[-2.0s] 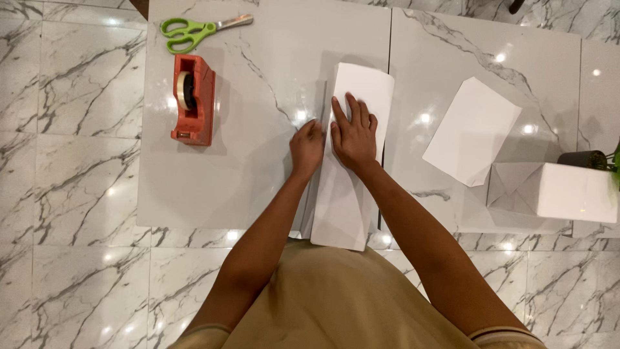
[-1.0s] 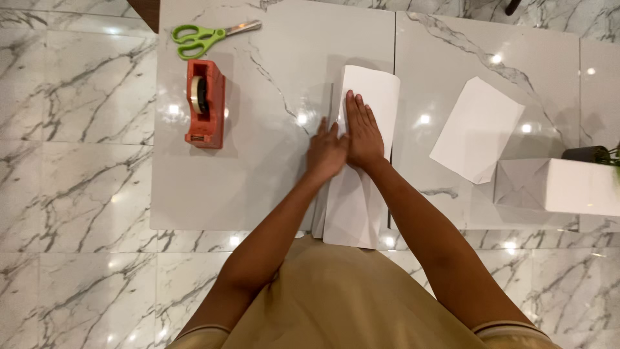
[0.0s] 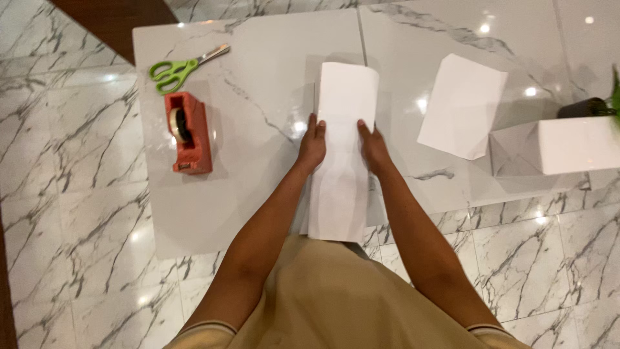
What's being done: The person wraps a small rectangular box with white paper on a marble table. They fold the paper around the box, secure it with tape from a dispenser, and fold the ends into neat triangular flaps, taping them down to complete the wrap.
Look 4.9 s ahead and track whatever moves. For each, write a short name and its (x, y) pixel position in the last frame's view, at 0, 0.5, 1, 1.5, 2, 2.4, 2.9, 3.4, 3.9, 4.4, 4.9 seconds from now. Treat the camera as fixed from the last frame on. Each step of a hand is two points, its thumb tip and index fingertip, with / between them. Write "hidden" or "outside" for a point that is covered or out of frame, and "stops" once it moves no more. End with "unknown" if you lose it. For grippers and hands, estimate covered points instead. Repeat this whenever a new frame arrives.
cardboard box wrapped in white paper: (342, 150) (344, 157) (342, 160) (335, 150) (329, 145) (333, 143) (332, 141) stops
left hand: (323, 122)/(312, 116) (327, 125)/(317, 121) (312, 208)/(303, 189) (199, 189)/(204, 186) (179, 158)/(188, 156) (189, 141)/(188, 148) (183, 149)/(188, 153) (187, 168)/(200, 170) (189, 165)/(196, 172) (196, 164)/(201, 169) (180, 161)/(190, 171)
right hand: (361, 120)/(376, 118) (357, 169)/(357, 164) (355, 170)/(361, 166) (302, 186)/(322, 165) (308, 188)/(318, 165) (311, 192)/(320, 165) (307, 203)/(321, 165) (302, 200)/(319, 163) (318, 185)/(312, 165) (314, 177)/(315, 162) (310, 173)/(314, 159)

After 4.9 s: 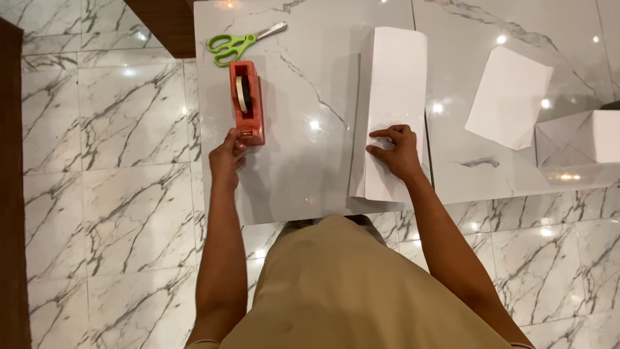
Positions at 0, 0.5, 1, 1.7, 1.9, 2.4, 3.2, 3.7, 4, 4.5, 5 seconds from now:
piece of clear tape: hidden hidden hidden (298, 159) (346, 159) (358, 148) (361, 153) (363, 155) (361, 155) hidden hidden
left hand: (234, 130)/(241, 142) (247, 132)/(247, 130) (249, 132)/(252, 148) (294, 159)/(296, 152) (345, 157)/(340, 145) (356, 146)/(345, 147) (362, 149)/(347, 154) (360, 151)/(350, 154) (363, 149)/(351, 156) (364, 160)/(346, 171) (365, 155)/(350, 160)
right hand: (367, 150)/(372, 136) (368, 150)/(373, 137) (370, 149)/(374, 136) (369, 157)/(370, 138) (367, 159)/(370, 138) (366, 163)/(373, 134) (367, 161)/(367, 137) (369, 161)/(365, 144) (376, 160)/(366, 141) (371, 162)/(366, 140) (374, 156)/(366, 138)

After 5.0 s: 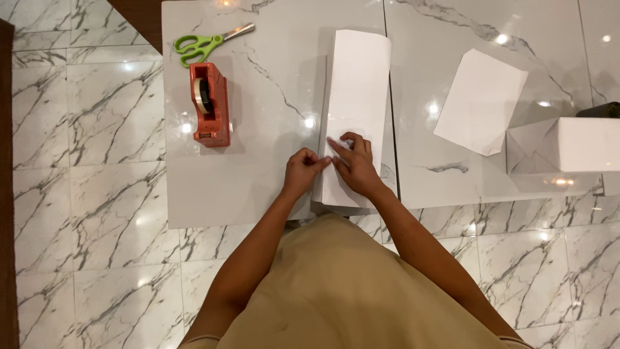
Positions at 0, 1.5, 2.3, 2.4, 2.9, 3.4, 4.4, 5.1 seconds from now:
cardboard box wrapped in white paper: (355, 118) (384, 134) (366, 147) (368, 146) (358, 138) (366, 136) (369, 142) (354, 137)
left hand: (328, 158)/(314, 164) (326, 112)/(324, 100) (318, 133)/(322, 112) (300, 127)/(320, 112) (326, 145)/(299, 105) (377, 225)/(372, 173) (350, 171)/(309, 121) (334, 161)/(289, 124)
right hand: (335, 160)/(326, 142) (387, 157)/(413, 115) (382, 160)/(400, 121) (380, 165)/(400, 121) (365, 155)/(378, 138) (379, 154)/(377, 143) (394, 163)/(387, 155) (371, 168)/(372, 150)

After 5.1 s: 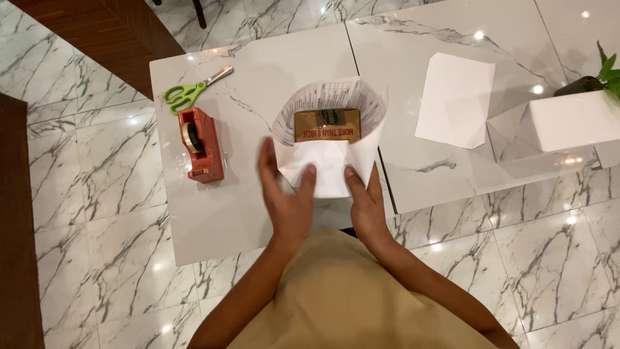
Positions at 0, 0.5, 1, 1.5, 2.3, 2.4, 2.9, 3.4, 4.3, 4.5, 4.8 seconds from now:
cardboard box wrapped in white paper: (327, 145) (335, 144) (331, 140) (315, 138) (343, 127) (341, 123) (338, 124) (347, 129) (339, 136) (361, 158) (389, 201)
left hand: (309, 169)/(263, 142) (343, 219)/(325, 171) (329, 208)/(335, 173) (244, 139)/(230, 111) (334, 156)/(331, 142) (323, 151)/(324, 135) (312, 143)/(316, 139) (317, 147)/(306, 128) (323, 141)/(316, 143) (323, 159)/(325, 176) (343, 187)/(354, 187)
right hand: (350, 173)/(351, 157) (361, 216)/(362, 186) (334, 205)/(333, 162) (313, 198)/(301, 158) (357, 152)/(357, 138) (357, 151)/(354, 138) (367, 141)/(356, 136) (376, 135)/(367, 135) (361, 144)/(357, 150) (379, 194)/(400, 158) (415, 224)/(431, 154)

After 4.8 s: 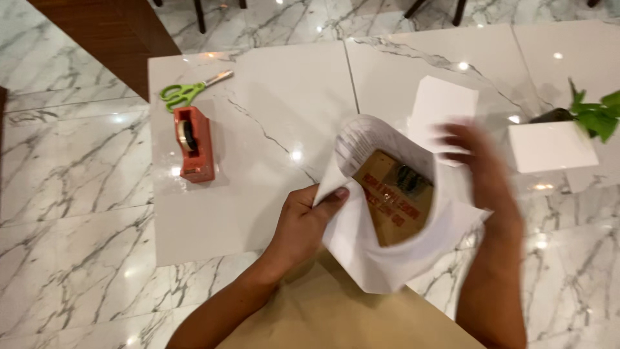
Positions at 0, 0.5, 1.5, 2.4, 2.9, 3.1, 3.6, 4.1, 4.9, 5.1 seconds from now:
cardboard box wrapped in white paper: (387, 208) (391, 209) (338, 177) (330, 153) (333, 148) (336, 149) (320, 132) (318, 124) (314, 113) (312, 114)
left hand: (345, 190)/(355, 192) (384, 288)/(400, 252) (361, 250)/(361, 205) (315, 185)/(302, 160) (310, 158)/(295, 141) (314, 158)/(301, 141) (304, 159)/(288, 142) (297, 153)/(282, 128) (229, 149)/(235, 140) (160, 165)/(167, 160)
right hand: (411, 231)/(431, 166) (379, 192)/(388, 147) (330, 130)/(323, 121) (339, 166)/(357, 135) (340, 167)/(349, 155) (343, 168)/(350, 161) (303, 171)/(369, 149) (299, 174)/(316, 146) (314, 168)/(324, 127) (314, 167)/(321, 126)

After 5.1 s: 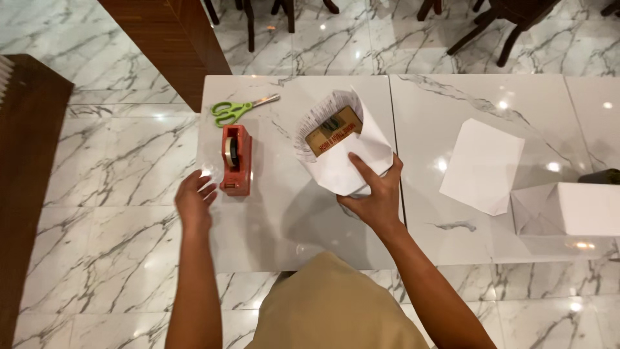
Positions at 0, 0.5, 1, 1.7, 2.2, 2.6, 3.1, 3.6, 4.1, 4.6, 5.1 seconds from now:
cardboard box wrapped in white paper: (345, 145) (352, 150) (347, 150) (352, 153) (358, 155) (362, 161) (358, 168) (357, 174) (349, 175) (349, 175) (349, 170)
piece of clear tape: hidden hidden hidden hidden hidden hidden (207, 186) (357, 172) (355, 167) hidden hidden
left hand: (194, 175)/(200, 171) (217, 167)/(226, 177) (225, 178)/(224, 175) (228, 184)/(232, 191) (228, 186)/(228, 181) (228, 187)/(233, 191) (212, 188)/(209, 186) (360, 168)/(361, 166) (349, 160)/(349, 152) (352, 160)/(349, 151) (347, 161)/(347, 145)
right hand: (340, 196)/(352, 158) (346, 199)/(356, 162) (341, 198)/(353, 162) (346, 200)/(357, 165) (349, 205)/(364, 170) (350, 209)/(367, 174) (350, 216)/(366, 179) (351, 224)/(367, 185) (350, 222)/(364, 183) stops

